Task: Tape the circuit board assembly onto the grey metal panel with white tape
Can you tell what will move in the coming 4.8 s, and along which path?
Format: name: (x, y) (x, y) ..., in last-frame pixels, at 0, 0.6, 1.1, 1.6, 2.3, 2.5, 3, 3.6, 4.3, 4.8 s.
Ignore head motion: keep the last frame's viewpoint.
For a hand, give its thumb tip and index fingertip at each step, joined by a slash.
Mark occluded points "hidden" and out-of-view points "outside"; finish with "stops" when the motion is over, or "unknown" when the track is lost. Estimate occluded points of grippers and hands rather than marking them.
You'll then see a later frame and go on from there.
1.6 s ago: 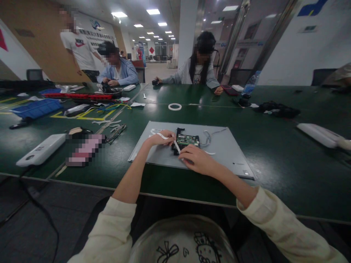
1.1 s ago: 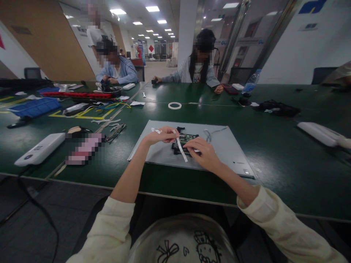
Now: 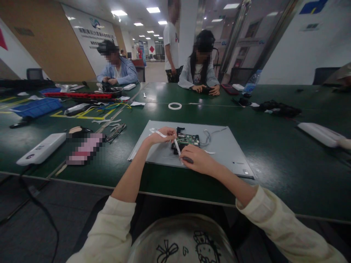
white tape strip: (158, 132) (159, 134) (160, 136) (160, 136) (173, 140) (175, 136) (180, 125) (180, 125) (181, 126) (181, 130)
left hand: (178, 138)/(175, 140) (175, 141)/(175, 141) (173, 141)/(175, 139) (171, 137)/(168, 140) (182, 129)/(181, 132) (177, 128)/(177, 131) (169, 125)/(173, 121) (182, 133)/(183, 130) (182, 134)/(182, 131) (184, 135)/(183, 133)
right hand: (183, 161)/(180, 160) (183, 160)/(180, 159) (183, 161)/(180, 161) (184, 157)/(179, 158) (181, 145)/(182, 144) (187, 137)/(187, 137) (185, 126)/(185, 129) (186, 130)/(187, 131) (190, 129)/(187, 128) (190, 130)/(188, 134)

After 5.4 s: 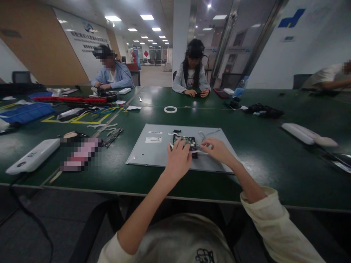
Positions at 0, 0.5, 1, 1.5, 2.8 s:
green circuit board assembly in black frame: (186, 144) (186, 144) (186, 144) (186, 144) (211, 132)
grey metal panel: (184, 146) (184, 146) (184, 146) (184, 146) (220, 138)
white tape strip: (172, 146) (172, 146) (172, 146) (172, 146) (200, 132)
left hand: (189, 153)/(192, 147) (187, 159)/(189, 150) (194, 159)/(196, 149) (201, 163)/(200, 151) (179, 158)/(180, 150)
right hand: (202, 147)/(201, 149) (199, 147)/(200, 150) (200, 150)/(201, 153) (205, 152)/(206, 150) (203, 143)/(205, 136)

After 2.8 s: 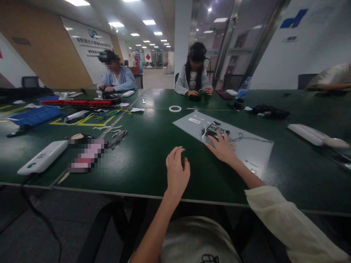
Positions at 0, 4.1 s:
green circuit board assembly in black frame: (215, 133) (239, 128)
grey metal panel: (225, 140) (273, 141)
white tape strip: (205, 133) (219, 124)
left hand: (184, 159)/(186, 151) (193, 165)/(196, 161)
right hand: (207, 144)/(209, 137) (245, 130)/(244, 125)

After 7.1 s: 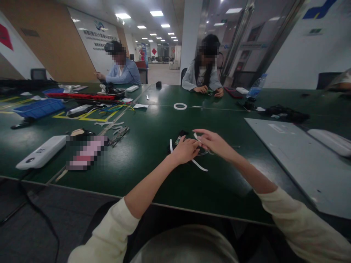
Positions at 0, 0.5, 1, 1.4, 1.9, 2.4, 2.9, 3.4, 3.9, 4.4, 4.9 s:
green circuit board assembly in black frame: (183, 143) (182, 141) (183, 141) (187, 144) (188, 146) (189, 146) (189, 146) (187, 145) (187, 137) (180, 125) (186, 127)
grey metal panel: (299, 156) (299, 156) (299, 156) (299, 156) (313, 161) (314, 162) (311, 162) (302, 162) (290, 159) (262, 151) (240, 153)
white tape strip: (171, 146) (171, 146) (171, 146) (171, 143) (173, 158) (173, 159) (172, 156) (172, 156) (172, 152) (167, 144) (173, 146)
white tape strip: (197, 137) (186, 144) (190, 151) (186, 147) (175, 141) (174, 143) (174, 139) (172, 137) (166, 132) (153, 123) (159, 126)
white tape strip: (200, 166) (200, 166) (200, 167) (197, 164) (197, 164) (196, 162) (195, 162) (196, 162) (197, 153) (195, 136) (201, 138)
left hand: (199, 150)/(200, 147) (195, 152)/(199, 148) (198, 152)/(201, 145) (196, 146)/(196, 140) (188, 156)/(193, 142) (183, 162)/(191, 139) (185, 146)/(187, 139) (184, 142)/(186, 140) (181, 134)/(183, 132) (173, 122)/(174, 118) (178, 124)/(178, 120)
right hand: (198, 139)/(193, 132) (185, 143)/(181, 130) (193, 141)/(193, 130) (251, 137)/(258, 134) (253, 140)/(255, 137) (253, 140)/(253, 136) (252, 140)/(252, 137) (247, 137)/(243, 137) (240, 137)/(236, 135) (223, 140)/(217, 138) (206, 154)/(199, 150)

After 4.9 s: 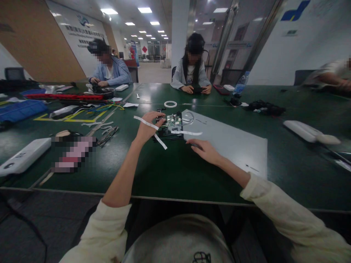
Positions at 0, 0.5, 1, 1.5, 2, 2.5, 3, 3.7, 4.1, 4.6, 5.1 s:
green circuit board assembly in black frame: (172, 123) (176, 130) (180, 140) (180, 141) (180, 141) (186, 141) (187, 143) (186, 148) (183, 144) (184, 142) (181, 139)
grey metal panel: (222, 145) (202, 145) (183, 145) stops
white tape strip: (161, 142) (165, 146) (169, 153) (169, 152) (175, 153) (186, 154) (193, 156) (195, 159) (191, 157) (190, 155) (187, 151)
white tape strip: (146, 123) (155, 127) (164, 134) (164, 135) (165, 135) (175, 140) (176, 141) (173, 136) (166, 133) (161, 131) (159, 131)
white tape strip: (187, 133) (191, 140) (192, 151) (192, 152) (197, 146) (197, 134) (195, 130) (190, 131) (193, 130) (194, 130) (192, 128)
left hand: (164, 120)/(165, 117) (170, 125)/(172, 122) (175, 136)/(177, 133) (175, 136)/(177, 133) (173, 138)/(171, 136) (184, 142)/(179, 140) (183, 138)/(181, 139) (178, 133)/(181, 132) (171, 132)/(172, 131) (163, 131)/(165, 129) (161, 130)/(163, 127)
right hand: (192, 147)/(186, 144) (183, 167)/(177, 165) (177, 180)/(170, 178) (176, 174)/(168, 172) (184, 155)/(179, 155) (189, 145)/(184, 146) (189, 148)/(188, 136) (190, 152)/(186, 140) (188, 149)/(187, 137) (187, 147)/(187, 135) (184, 141)/(185, 131)

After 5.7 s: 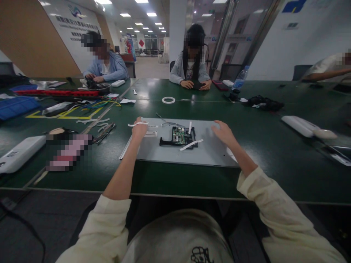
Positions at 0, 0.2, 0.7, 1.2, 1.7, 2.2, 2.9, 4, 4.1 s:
white tape strip: (191, 145) (191, 145) (191, 145) (189, 148) (190, 152) stops
white tape strip: (138, 123) (141, 125) (157, 128) (169, 137) (164, 132) (162, 129) (161, 129) (170, 137) (171, 137)
left hand: (145, 122)/(141, 119) (146, 124)/(143, 120) (164, 124)/(163, 116) (181, 137)/(180, 130) (175, 130)/(175, 123) (170, 126)/(169, 126) (170, 126)/(171, 122) (181, 140)/(185, 133) (183, 139)/(188, 133)
right hand: (213, 126)/(214, 122) (211, 128)/(214, 122) (200, 130)/(201, 121) (191, 138)/(189, 127) (192, 142)/(189, 130) (192, 141)/(189, 131) (193, 139)/(190, 131) (198, 145)/(197, 145) (199, 145)/(198, 145)

